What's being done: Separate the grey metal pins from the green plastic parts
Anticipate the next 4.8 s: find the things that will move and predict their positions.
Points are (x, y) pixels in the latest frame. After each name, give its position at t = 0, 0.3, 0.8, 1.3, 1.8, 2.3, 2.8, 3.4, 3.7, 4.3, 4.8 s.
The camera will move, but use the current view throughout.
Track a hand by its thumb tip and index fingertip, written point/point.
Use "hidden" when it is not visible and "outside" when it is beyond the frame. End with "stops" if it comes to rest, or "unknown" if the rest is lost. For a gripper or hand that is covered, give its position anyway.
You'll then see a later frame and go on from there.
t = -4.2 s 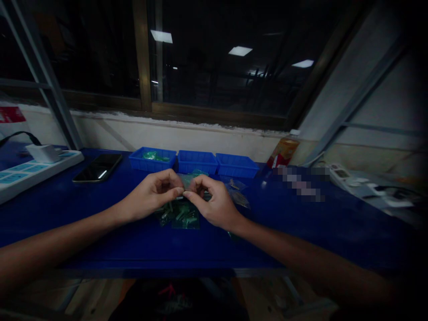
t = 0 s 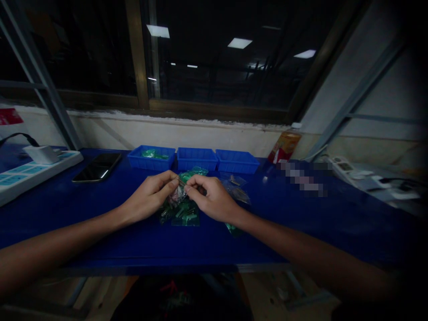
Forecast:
right hand: (187, 188)/(187, 195) (190, 183)/(190, 189) (190, 185)/(189, 191) (191, 183)/(189, 186) (189, 185)/(188, 188) (190, 186)/(188, 189) (193, 187)/(193, 190) (192, 188)/(192, 194) (190, 187)/(189, 192) (188, 186)/(186, 191) (191, 183)/(193, 191)

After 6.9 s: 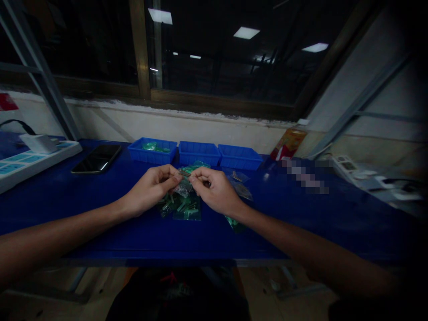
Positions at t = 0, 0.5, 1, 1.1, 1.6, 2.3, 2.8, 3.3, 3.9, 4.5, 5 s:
small clear plastic bag: (185, 185) (185, 185) (185, 186) (184, 185) (186, 184) (185, 187) (185, 183) (180, 185) (183, 174) (197, 159) (240, 141)
left hand: (184, 177)/(180, 183) (184, 179)/(179, 186) (183, 178)/(178, 185) (183, 178)/(178, 185) (183, 176)/(178, 184) (183, 183)/(178, 187) (182, 171)/(179, 190) (184, 183)/(173, 189) (179, 176)/(175, 182) (182, 186)/(183, 173) (183, 197)/(184, 188)
right hand: (191, 179)/(191, 184) (193, 182)/(191, 187) (195, 182)/(188, 186) (192, 182)/(188, 185) (198, 180)/(191, 184) (191, 184)/(189, 186) (193, 185)/(190, 185) (188, 190)/(185, 189) (186, 183)/(183, 178) (211, 160)/(207, 161) (246, 146)/(245, 146)

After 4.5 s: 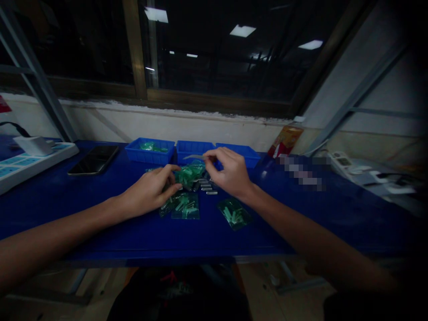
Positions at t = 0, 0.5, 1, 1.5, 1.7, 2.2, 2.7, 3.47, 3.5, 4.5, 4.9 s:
small clear plastic bag: (195, 158) (237, 139) (233, 145) hidden hidden hidden hidden hidden hidden hidden hidden
bunch of grey metal pins: hidden (178, 188) (176, 188) (166, 187) stops
green bag of small parts: (166, 209) (166, 209) (166, 209) (166, 209) (158, 202) (156, 176) (149, 175) (170, 165) (170, 165) (180, 170) (177, 168)
left hand: (180, 185)/(181, 172) (181, 196)/(182, 188) (179, 194)/(183, 188) (169, 187)/(174, 181) (165, 198)/(169, 185) (168, 167)/(164, 167) (166, 154)/(165, 167) (176, 169)/(173, 170) (175, 168)/(172, 170) (168, 156)/(177, 175) (174, 166)/(172, 169)
right hand: (208, 159)/(204, 160) (243, 145)/(242, 145) (240, 148)/(239, 147) (237, 147)/(235, 147) (223, 147)/(222, 148) (191, 166)/(190, 165) (191, 170)/(196, 175) (201, 178)/(193, 169) (202, 178)/(194, 170) (197, 172)/(194, 175) (189, 177)/(189, 182)

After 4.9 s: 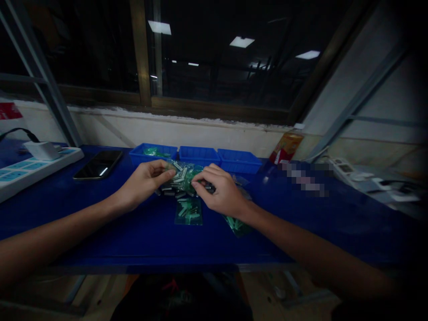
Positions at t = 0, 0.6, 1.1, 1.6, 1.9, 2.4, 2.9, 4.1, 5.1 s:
green bag of small parts: (183, 176) (186, 183) (190, 180) (181, 175) (181, 185) (186, 176) (180, 176) (182, 175) (163, 153)
left hand: (177, 172)/(176, 175) (174, 182)/(185, 185) (175, 164)/(187, 187) (179, 177)/(177, 173) (171, 180)/(179, 183) (179, 171)/(181, 187) (176, 176)/(174, 177) (176, 178)/(176, 175) (156, 154)/(156, 154)
right hand: (193, 183)/(192, 188) (196, 178)/(196, 183) (203, 183)/(195, 182) (197, 179)/(193, 185) (192, 176)/(192, 191) (202, 178)/(195, 177) (193, 177)/(188, 182) (195, 178)/(189, 179) (196, 192)/(183, 188)

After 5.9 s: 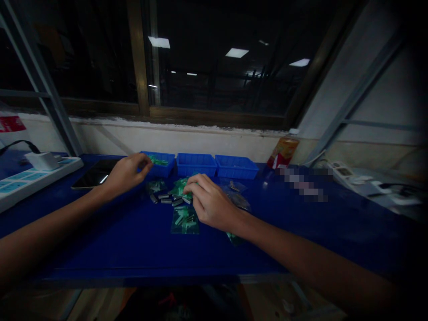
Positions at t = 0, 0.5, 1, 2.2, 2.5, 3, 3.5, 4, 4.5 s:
green bag of small parts: (156, 186) (156, 183) (180, 196) (181, 187) (179, 189) (185, 185) (177, 178) (183, 190) (180, 189)
left hand: (152, 167)/(151, 166) (158, 184)/(159, 173) (179, 196)/(180, 186) (172, 182)/(169, 179) (168, 184)/(172, 186) (171, 176)/(176, 189) (172, 181)/(169, 183) (168, 185)/(177, 186) (174, 178)/(179, 192)
right hand: (197, 196)/(184, 195) (192, 194)/(184, 186) (187, 190)/(188, 195) (194, 177)/(189, 200) (186, 186)/(185, 195) (194, 186)/(194, 190) (190, 184)/(189, 190) (189, 185)/(191, 191) (193, 190)/(187, 190)

